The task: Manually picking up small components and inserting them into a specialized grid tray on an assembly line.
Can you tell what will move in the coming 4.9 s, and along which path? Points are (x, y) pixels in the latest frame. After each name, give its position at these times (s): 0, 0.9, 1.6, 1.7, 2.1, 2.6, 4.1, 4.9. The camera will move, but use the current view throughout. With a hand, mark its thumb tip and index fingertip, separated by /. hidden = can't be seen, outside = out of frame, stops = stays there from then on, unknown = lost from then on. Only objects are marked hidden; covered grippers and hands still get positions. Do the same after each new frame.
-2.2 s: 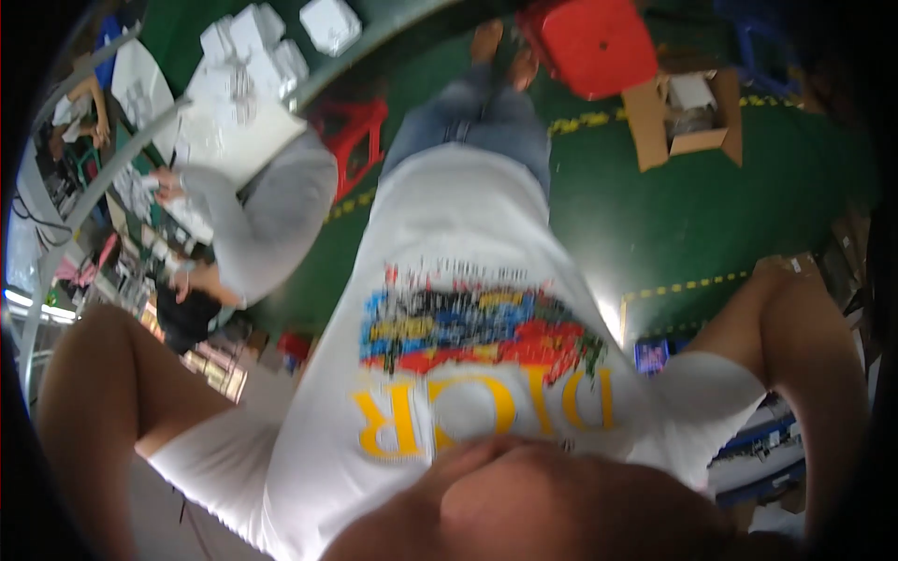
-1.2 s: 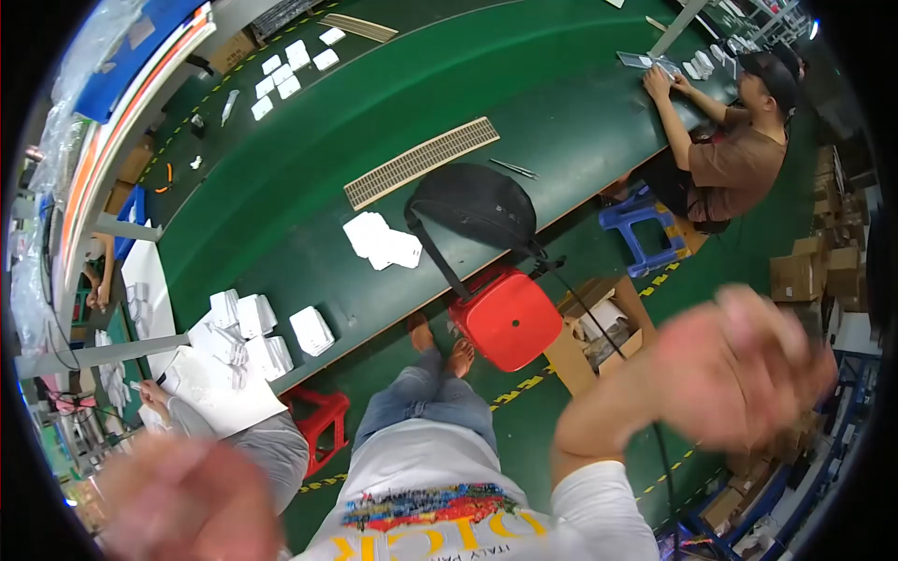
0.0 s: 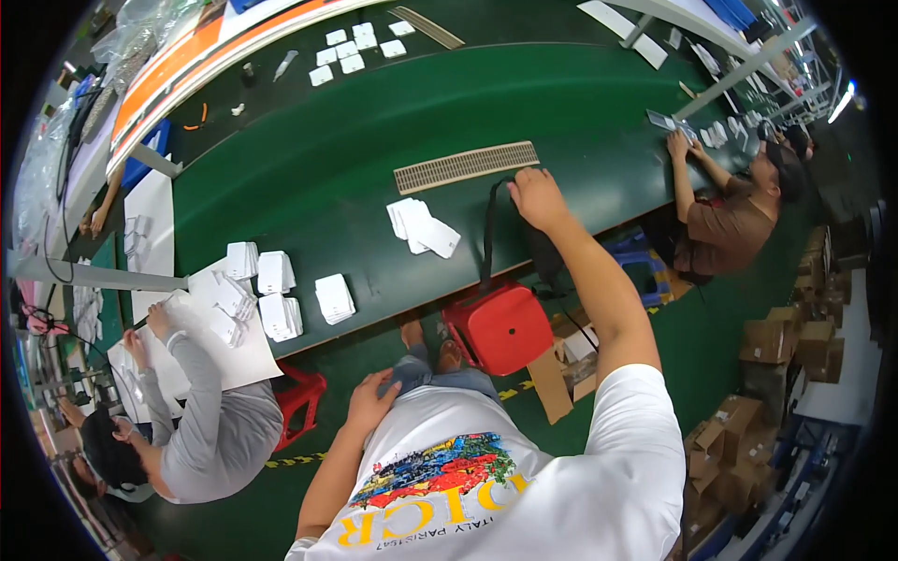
black waist bag: (542, 241) (563, 340) (545, 326) (545, 306) (543, 279) (526, 265) (595, 378) (593, 441)
left hand: (399, 386)/(390, 371) (561, 356)/(528, 275) (468, 293)/(529, 262) (450, 280)/(512, 246) (443, 244)/(507, 212) (432, 231)/(493, 196) (504, 322)/(552, 298) (440, 346)/(442, 348)
right hand: (509, 187)/(519, 184) (567, 314)/(595, 296) (658, 340)/(654, 307) (666, 346)/(653, 337) (558, 446)/(552, 425) (605, 499)/(605, 494) (661, 409)/(652, 387) (618, 466)/(624, 456)

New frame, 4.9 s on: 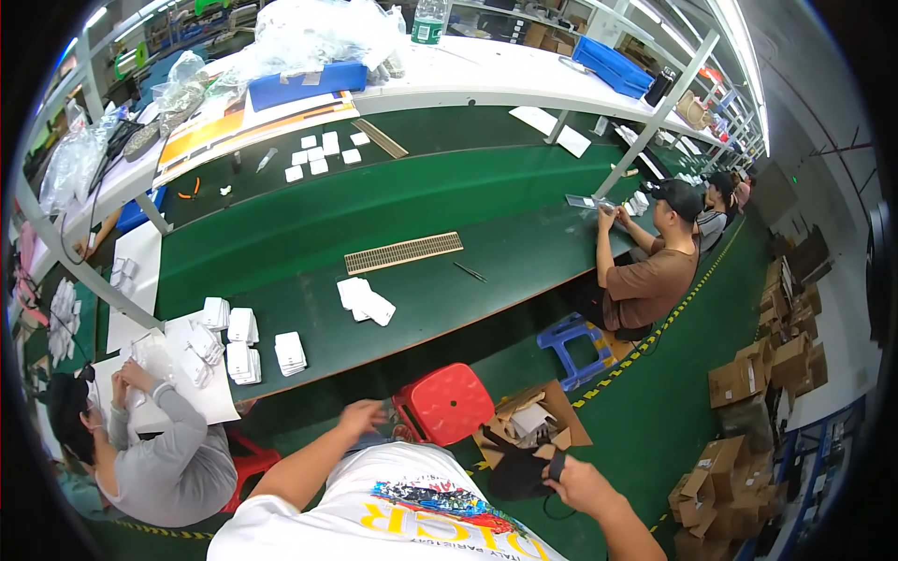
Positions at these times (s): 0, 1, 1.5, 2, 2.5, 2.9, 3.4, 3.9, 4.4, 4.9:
left hand: (378, 405)/(381, 409) (335, 495)/(335, 491) (344, 514)/(339, 507) (340, 534)/(324, 521) (317, 505)/(284, 515) (317, 488)/(323, 481) (367, 432)/(367, 429) (392, 455)/(385, 448) (396, 460)/(391, 454) (400, 465)/(393, 458)
right hand: (545, 486)/(548, 477) (520, 518)/(518, 527) (521, 470)/(513, 489) (498, 425)/(490, 436) (462, 413)/(451, 420) (456, 415)/(449, 407) (446, 427)/(443, 424) (419, 445)/(428, 431) (417, 449)/(424, 436) (414, 457)/(418, 444)

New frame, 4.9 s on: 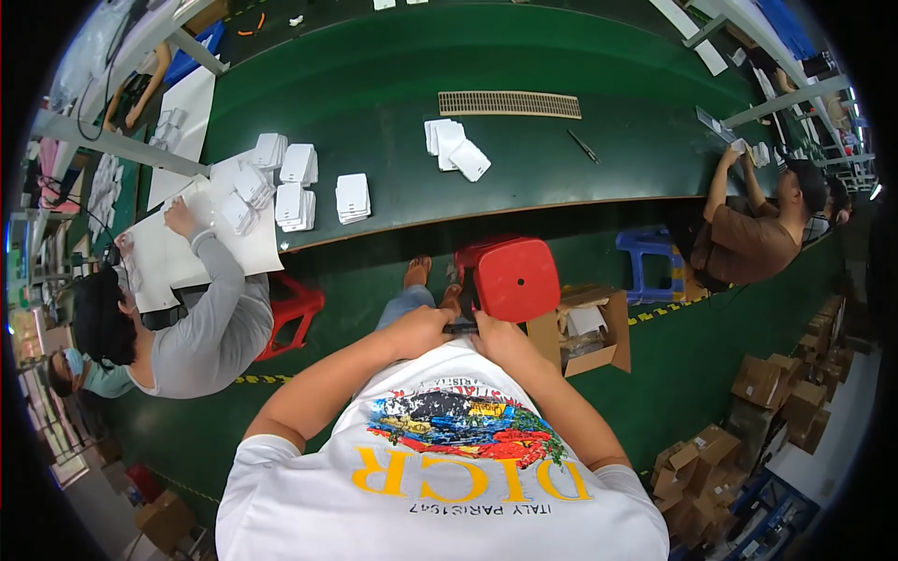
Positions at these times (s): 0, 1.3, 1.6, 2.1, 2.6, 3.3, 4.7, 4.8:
left hand: (456, 339)/(450, 327) (404, 269)/(407, 267) (457, 261)/(455, 256) (483, 252)/(475, 243) (501, 247)/(490, 241) (547, 161)/(543, 159) (517, 195)/(517, 185) (516, 194)/(516, 185)
right hand: (472, 334)/(480, 321) (486, 258)/(493, 253) (614, 162)/(616, 163) (605, 150)/(609, 152) (549, 152)/(554, 145) (575, 111)/(577, 107) (567, 121)/(573, 107) (567, 121)/(572, 108)

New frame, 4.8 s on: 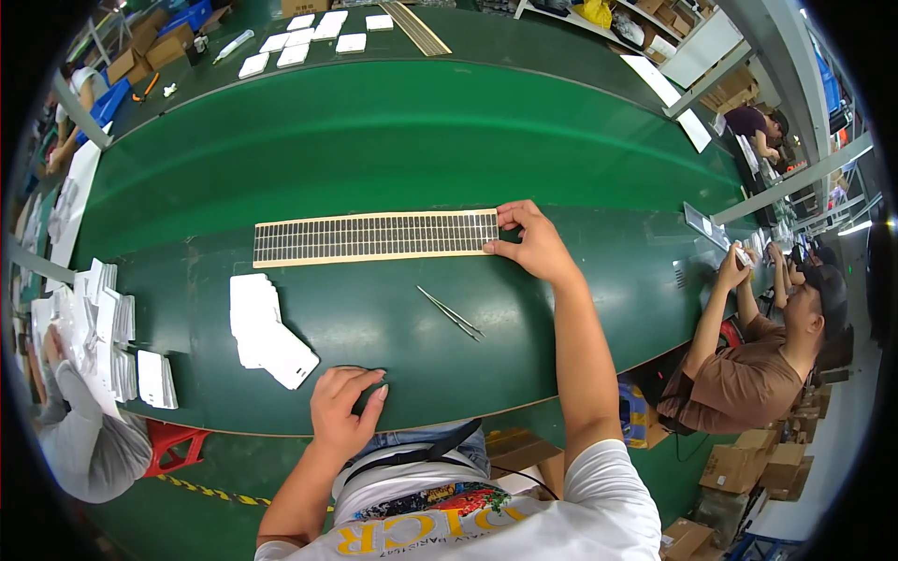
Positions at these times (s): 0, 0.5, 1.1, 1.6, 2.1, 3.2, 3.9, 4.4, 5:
grid sheet of small black stickers: (376, 237) (376, 237) (376, 237) (376, 237) (376, 237) (372, 236) (370, 217) (589, 93) (458, 186)
white rectangular plastic device: (286, 358) (286, 358) (289, 358) (296, 380) (321, 395) stops
left hand: (381, 391)/(379, 378) (381, 390)/(379, 375) (376, 352)/(370, 329) (382, 346)/(378, 327) (257, 246)/(249, 227) (266, 224)/(257, 227) (346, 161)/(352, 174) (365, 256)/(357, 240) (388, 268)/(389, 244)
right hand: (486, 248)/(497, 224) (488, 236)/(497, 232) (495, 236)/(503, 217) (495, 234)/(503, 209) (471, 248)/(478, 215) (468, 253)/(476, 218) (413, 243)/(404, 177) (627, 108)/(621, 96) (553, 126)/(559, 102)

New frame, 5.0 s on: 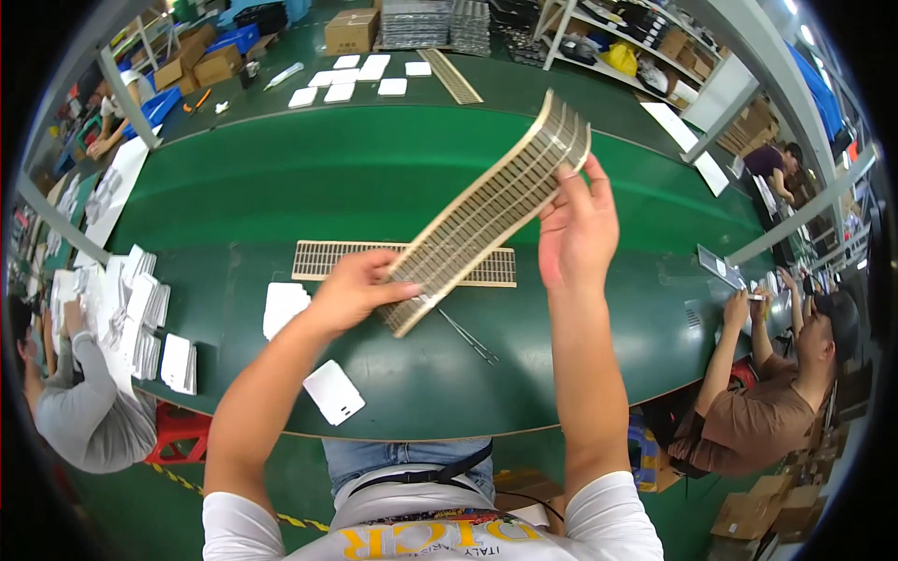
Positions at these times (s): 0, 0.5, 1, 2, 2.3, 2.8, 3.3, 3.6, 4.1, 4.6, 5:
grid sheet of small black stickers: (484, 217) (423, 245) (418, 266) (403, 268) (405, 269) (405, 268) (403, 267) (403, 268) (403, 268) (406, 267) (389, 267)
left hand: (418, 289)/(421, 269) (328, 258)/(331, 234) (373, 253)/(373, 227) (501, 254)/(493, 260) (500, 256)/(495, 262) (498, 261)/(495, 265) (500, 266)/(496, 270) (499, 266)/(496, 269) (497, 263)/(493, 267) (497, 266)/(493, 267) (485, 264)/(482, 266)
right hand: (568, 168)/(576, 147) (525, 239)/(525, 228) (496, 264)/(492, 258) (506, 272)/(513, 255) (507, 274)/(512, 256) (503, 277)/(510, 262) (504, 276)/(511, 267) (503, 275)/(511, 270) (504, 275)/(511, 269) (503, 277)/(510, 270) (493, 277)/(501, 272)

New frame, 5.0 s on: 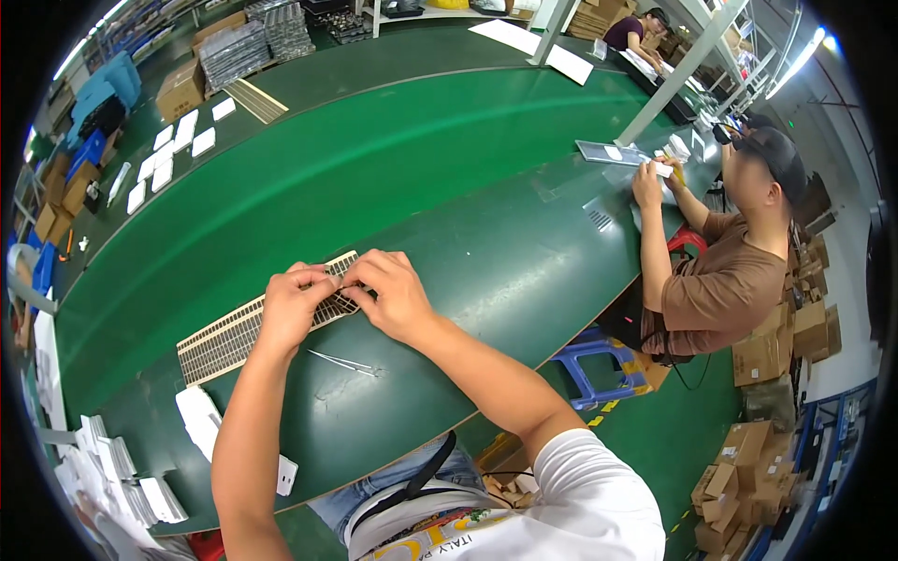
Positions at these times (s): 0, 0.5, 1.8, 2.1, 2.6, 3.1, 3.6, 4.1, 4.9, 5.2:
metal tweezers: (344, 363) (344, 363) (339, 353) (348, 338) (387, 241) (362, 268) stops
white rectangular plastic device: (285, 474) (285, 474) (285, 474) (285, 474) (272, 468) (282, 462) (304, 423) (313, 394) (295, 378) (296, 377)
left hand: (334, 282)/(335, 283) (340, 276)/(339, 280) (252, 288)/(249, 268) (238, 415)/(224, 389) (308, 483)/(263, 463) (310, 483)/(249, 456) (331, 446)/(268, 400) (306, 407)/(298, 386) (295, 389)/(286, 373) (298, 386)/(288, 371)
right hand: (348, 291)/(351, 283) (352, 287)/(351, 279) (367, 356)/(344, 314) (382, 332)/(357, 299) (396, 243)/(401, 206) (373, 307)/(368, 259) (339, 428)/(292, 413) (328, 387)/(328, 321) (315, 364)/(314, 359) (315, 361)/(314, 358)

